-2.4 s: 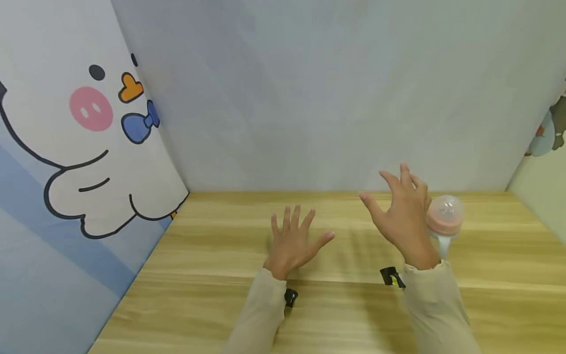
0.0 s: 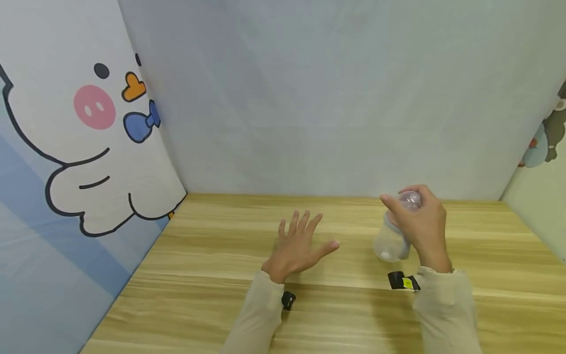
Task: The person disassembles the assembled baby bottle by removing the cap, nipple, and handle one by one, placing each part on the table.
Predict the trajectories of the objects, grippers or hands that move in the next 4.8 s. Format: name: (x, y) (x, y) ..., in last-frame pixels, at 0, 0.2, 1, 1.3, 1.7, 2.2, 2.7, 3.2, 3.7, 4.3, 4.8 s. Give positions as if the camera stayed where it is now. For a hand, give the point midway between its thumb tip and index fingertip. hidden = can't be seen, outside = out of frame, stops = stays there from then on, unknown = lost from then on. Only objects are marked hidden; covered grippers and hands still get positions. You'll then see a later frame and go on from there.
baby bottle with pink nipple collar and handles: (394, 233) (389, 232) (363, 234) (357, 235) (356, 237) (354, 238) (351, 239) (342, 242) (340, 243) (339, 235) (339, 245)
clear dome bottle cap: (409, 202) (405, 201) (381, 201) (376, 203) (373, 204) (369, 206) (368, 206) (360, 210) (359, 213) (367, 208) (358, 205)
left hand: (323, 224) (327, 227) (335, 230) (338, 234) (340, 232) (341, 232) (344, 229) (338, 222) (347, 233) (343, 229) (339, 235)
right hand: (381, 193) (377, 193) (355, 194) (350, 195) (348, 196) (343, 197) (341, 198) (333, 202) (331, 209) (340, 196) (337, 198)

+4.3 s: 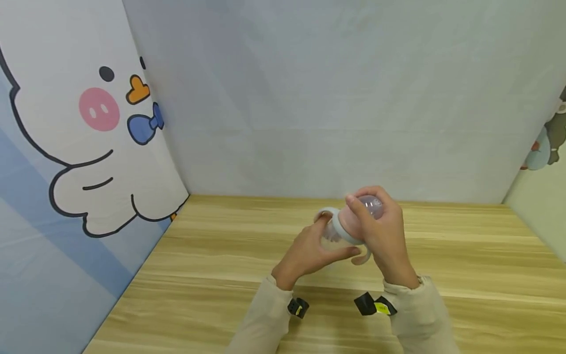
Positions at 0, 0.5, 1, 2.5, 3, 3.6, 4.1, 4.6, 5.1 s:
baby bottle with pink nipple collar and handles: (341, 235) (337, 245) (344, 235) (348, 241) (347, 244) (351, 244) (348, 245) stops
left hand: (345, 231) (341, 237) (348, 228) (356, 232) (355, 232) (358, 229) (353, 235) (350, 233) (347, 232)
right hand: (342, 197) (339, 199) (348, 190) (360, 191) (360, 189) (365, 186) stops

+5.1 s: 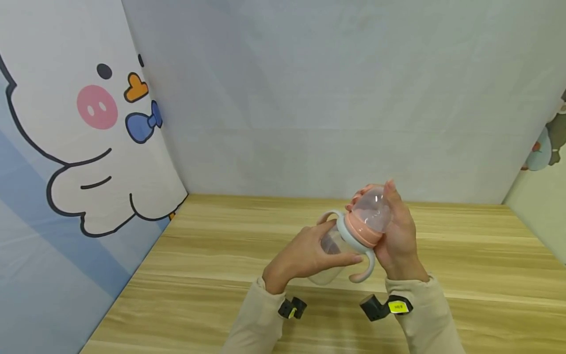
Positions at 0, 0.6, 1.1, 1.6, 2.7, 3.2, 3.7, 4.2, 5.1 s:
clear dome bottle cap: (374, 207) (378, 208) (384, 205) (391, 201) (412, 195) (417, 193) (428, 192) (432, 193) (435, 193)
right hand: (366, 187) (371, 186) (377, 185) (384, 184) (403, 178) (406, 178) (418, 177) (422, 176) (423, 180)

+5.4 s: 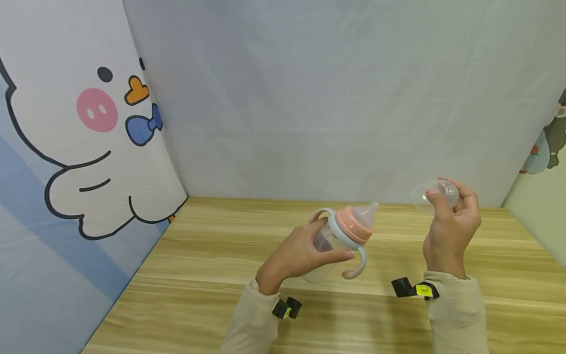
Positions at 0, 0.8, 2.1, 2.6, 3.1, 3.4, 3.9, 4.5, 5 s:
baby bottle with pink nipple collar and handles: (337, 241) (336, 241) (334, 238) (333, 237) (333, 237) (332, 238) (325, 236) (311, 236) (306, 235)
clear dome bottle cap: (434, 196) (428, 201) (426, 206) (424, 209) (421, 213) (418, 217) (423, 220) (433, 223) (432, 222)
left hand: (343, 236) (343, 235) (339, 233) (339, 232) (339, 233) (337, 233) (334, 234) (319, 229) (312, 228)
right hand: (424, 183) (415, 185) (414, 193) (412, 197) (408, 201) (406, 204) (410, 207) (420, 210) (419, 211)

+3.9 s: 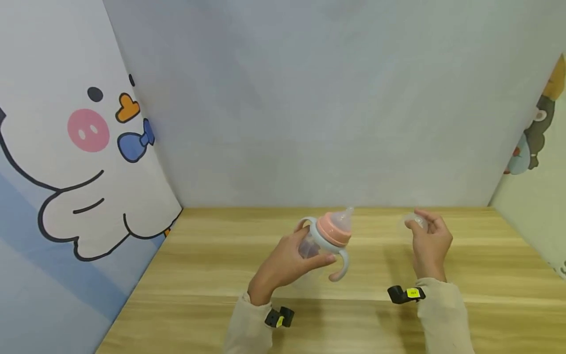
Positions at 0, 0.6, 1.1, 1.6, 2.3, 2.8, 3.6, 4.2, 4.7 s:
baby bottle with pink nipple collar and handles: (320, 245) (307, 245) (301, 244) (304, 247) (302, 245) stops
clear dome bottle cap: (413, 224) (418, 210) (412, 206) (411, 218) (410, 220) (410, 224) (407, 227) stops
left hand: (328, 243) (314, 238) (307, 237) (308, 237) (309, 236) (309, 236) (308, 235) stops
right hand: (401, 211) (410, 214) (410, 215) (407, 223) (406, 225) (404, 228) (401, 232) (401, 233) (400, 227)

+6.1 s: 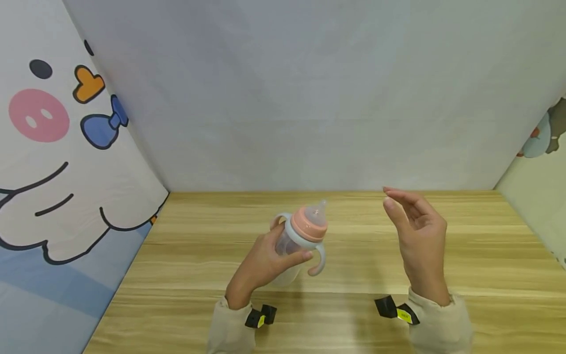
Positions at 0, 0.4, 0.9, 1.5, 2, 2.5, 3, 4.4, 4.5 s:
baby bottle with pink nipple collar and handles: (296, 244) (298, 245) (308, 246) (309, 248) (307, 246) (306, 246) (307, 246) (314, 271) (314, 273)
left hand: (303, 237) (304, 238) (314, 241) (315, 243) (312, 242) (312, 243) (313, 244) (320, 262) (320, 263)
right hand: (377, 196) (368, 199) (348, 204) (323, 213) (314, 219) (313, 220) (317, 218) (316, 246) (317, 247)

